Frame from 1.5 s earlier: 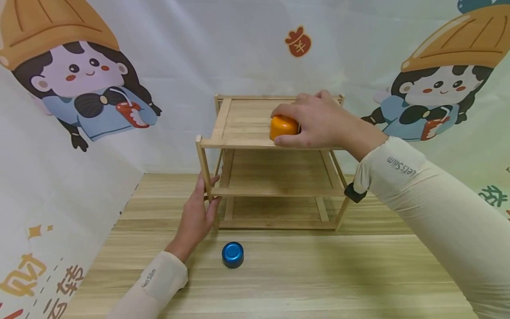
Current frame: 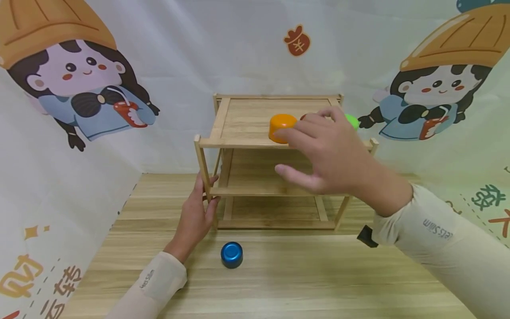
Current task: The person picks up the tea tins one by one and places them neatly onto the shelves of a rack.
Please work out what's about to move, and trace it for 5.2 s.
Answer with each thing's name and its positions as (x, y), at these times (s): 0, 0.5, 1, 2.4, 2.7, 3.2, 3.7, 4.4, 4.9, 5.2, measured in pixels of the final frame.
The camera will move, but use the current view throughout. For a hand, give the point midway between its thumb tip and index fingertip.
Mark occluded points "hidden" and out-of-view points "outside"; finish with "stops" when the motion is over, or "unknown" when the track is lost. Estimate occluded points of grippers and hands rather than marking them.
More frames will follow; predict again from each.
blue tea tin: (231, 254) (231, 254) (231, 254) (231, 255) (231, 255) (231, 255) (231, 255) (232, 254) (237, 249) (243, 242)
right hand: (268, 152) (252, 210) (240, 233) (224, 245) (223, 248) (224, 249) (223, 249) (223, 249) (228, 242) (232, 236)

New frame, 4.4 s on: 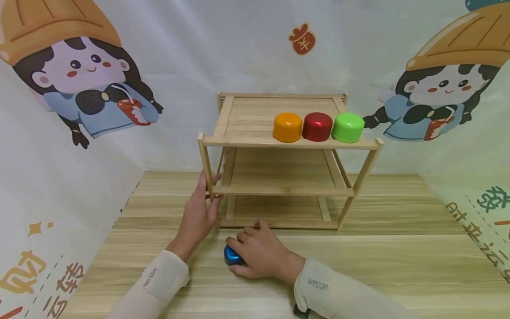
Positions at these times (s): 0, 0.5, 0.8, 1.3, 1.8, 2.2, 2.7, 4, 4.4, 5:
blue tea tin: (234, 253) (239, 248) (245, 241) (248, 240) (252, 234) (258, 231) (256, 219) (248, 124) (248, 117) (246, 121)
right hand: (226, 248) (230, 241) (234, 235) (237, 233) (240, 230) (244, 226) (242, 215) (234, 129) (235, 121) (232, 124)

